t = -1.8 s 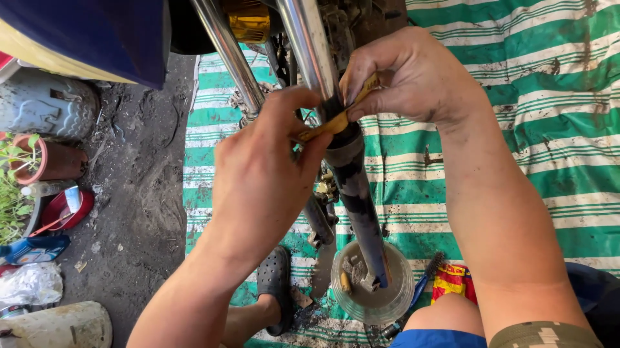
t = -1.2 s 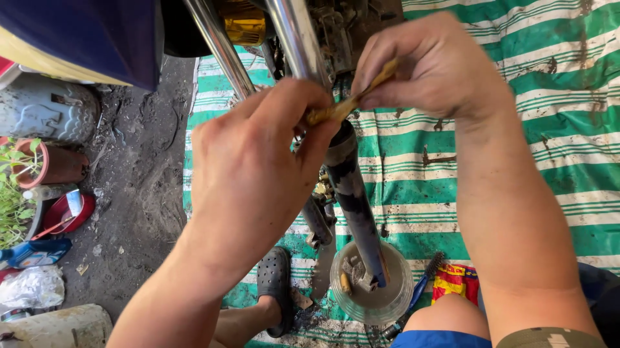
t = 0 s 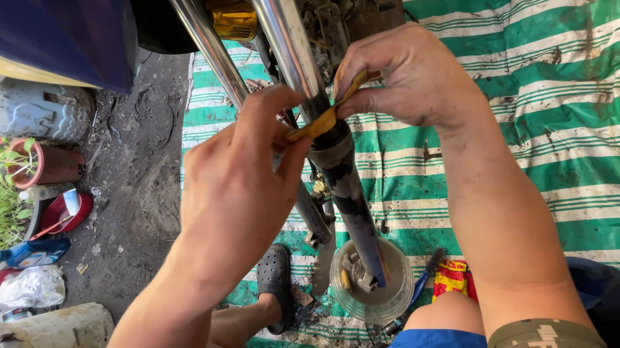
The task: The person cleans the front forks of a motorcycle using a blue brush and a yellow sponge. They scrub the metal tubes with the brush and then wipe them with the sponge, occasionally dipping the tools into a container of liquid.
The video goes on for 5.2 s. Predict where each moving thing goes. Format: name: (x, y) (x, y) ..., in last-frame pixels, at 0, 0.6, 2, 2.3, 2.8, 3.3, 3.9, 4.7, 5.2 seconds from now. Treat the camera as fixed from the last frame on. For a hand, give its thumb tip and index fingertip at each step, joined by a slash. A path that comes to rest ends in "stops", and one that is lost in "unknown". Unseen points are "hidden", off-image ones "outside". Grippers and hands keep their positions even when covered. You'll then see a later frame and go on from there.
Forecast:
left hand: (300, 137)/(293, 95) (309, 131)/(308, 82) (327, 211)/(326, 168) (333, 221)/(342, 179) (317, 212)/(329, 169) (319, 152)/(400, 67) (376, 161)/(397, 131) (399, 136)/(400, 134) (385, 145)/(396, 136)
right hand: (343, 117)/(345, 99) (349, 104)/(348, 88) (392, 281)/(392, 278) (373, 273)/(368, 265) (380, 276)/(380, 265) (372, 273)/(422, 228) (382, 258)/(412, 247) (382, 257)/(399, 245) (374, 259)/(400, 241)

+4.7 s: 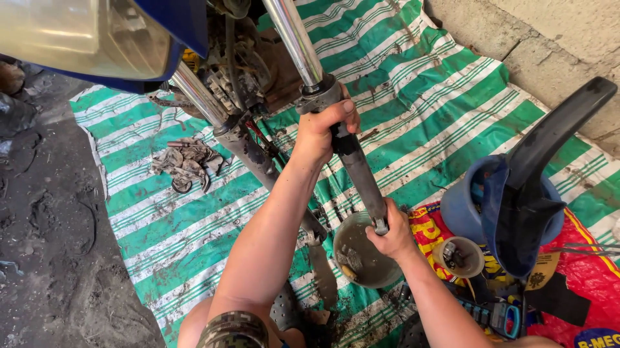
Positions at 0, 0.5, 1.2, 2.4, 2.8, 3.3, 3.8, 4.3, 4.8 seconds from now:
left hand: (350, 104)/(348, 106) (347, 111)/(347, 108) (367, 116)/(360, 124) (358, 105)/(364, 105) (359, 102)/(356, 109) (316, 91)/(308, 73) outside/(311, 11) outside/(318, 14) (332, 0)/(324, 14)
right hand: (368, 227)/(374, 209) (364, 231)/(371, 209) (368, 214)/(378, 206) (376, 211)/(383, 212) (381, 213)/(390, 213) (407, 207)/(382, 206) (414, 211)/(398, 210) (414, 209)/(394, 204) (422, 214)/(398, 209)

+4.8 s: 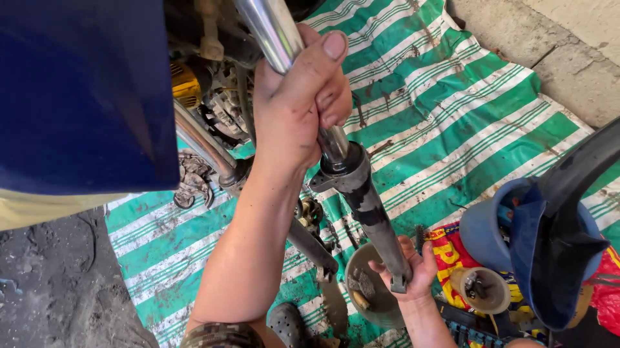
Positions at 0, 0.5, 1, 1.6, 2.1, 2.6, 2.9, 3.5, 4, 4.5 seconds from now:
left hand: (331, 45)/(320, 57) (274, 73)/(299, 74) (187, 209)/(199, 211) (207, 221)/(207, 229) (210, 228)/(205, 234) (207, 230)/(203, 235) (221, 247)/(217, 245) (285, 284)/(278, 262) (308, 315)/(304, 288) (303, 317)/(302, 287)
right hand: (430, 244)/(403, 239) (422, 238)/(392, 235) (407, 247)/(381, 250) (408, 246)/(392, 246) (418, 270)/(385, 260) (406, 262)/(392, 265) (359, 257)/(365, 265) (356, 253)/(360, 258) (352, 282)/(355, 280) (368, 265)/(365, 249)

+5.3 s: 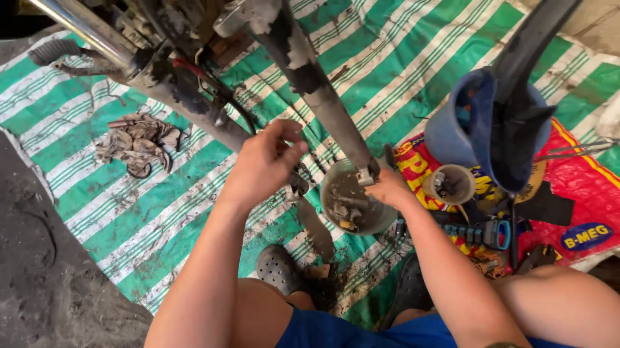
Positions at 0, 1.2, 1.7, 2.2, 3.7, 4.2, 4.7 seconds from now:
thin yellow sponge: hidden (323, 113) (357, 150) (362, 168) hidden hidden hidden
left hand: (305, 151)/(301, 133) (290, 87)/(276, 29) (296, 96)/(268, 32) (304, 80)/(268, 37) (300, 89)/(281, 60) (312, 85)/(312, 85) (318, 80)/(299, 69)
right hand: (372, 180)/(371, 178) (331, 86)/(295, 85) (355, 142)/(325, 129) (354, 152)/(319, 155) (351, 205)/(358, 200) (344, 206)/(345, 201) (360, 225)/(360, 224)

